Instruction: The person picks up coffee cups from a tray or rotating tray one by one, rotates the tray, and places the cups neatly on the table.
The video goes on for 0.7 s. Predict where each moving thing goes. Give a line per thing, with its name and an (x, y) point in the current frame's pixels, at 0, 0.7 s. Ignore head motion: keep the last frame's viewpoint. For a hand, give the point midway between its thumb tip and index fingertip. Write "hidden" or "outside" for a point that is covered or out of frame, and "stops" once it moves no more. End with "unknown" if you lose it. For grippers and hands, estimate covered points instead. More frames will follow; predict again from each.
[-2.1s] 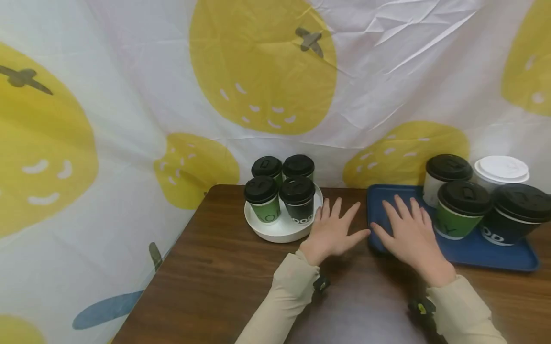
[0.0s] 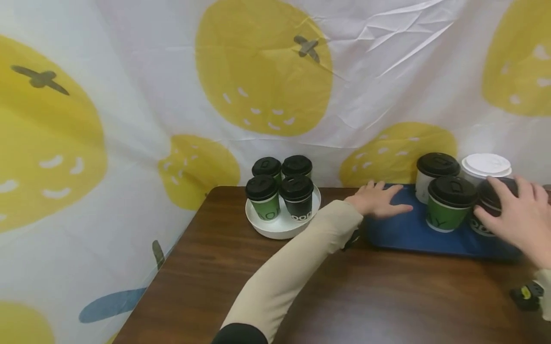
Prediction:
left hand: (394, 195) (402, 209)

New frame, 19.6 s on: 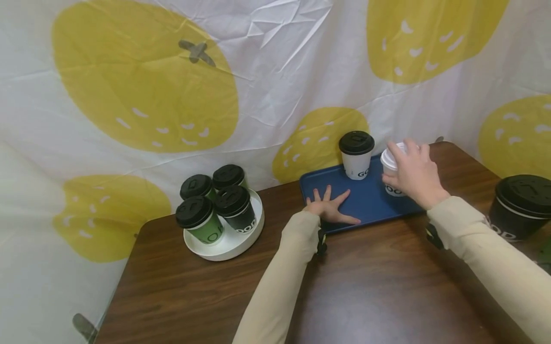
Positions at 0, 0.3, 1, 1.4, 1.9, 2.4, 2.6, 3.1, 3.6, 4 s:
white coffee cup with white lid: (395, 169) (398, 174) (417, 183) (436, 200) (448, 209) (452, 211) (452, 211) (456, 211) (467, 211) (467, 211)
right hand: (374, 161) (375, 166) (395, 174) (414, 189) (423, 198) (429, 201) (429, 202) (430, 200) (376, 204) (346, 173)

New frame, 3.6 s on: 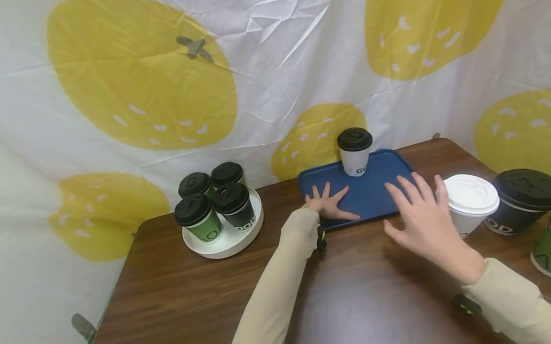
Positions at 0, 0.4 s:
right hand: (374, 200) (344, 169)

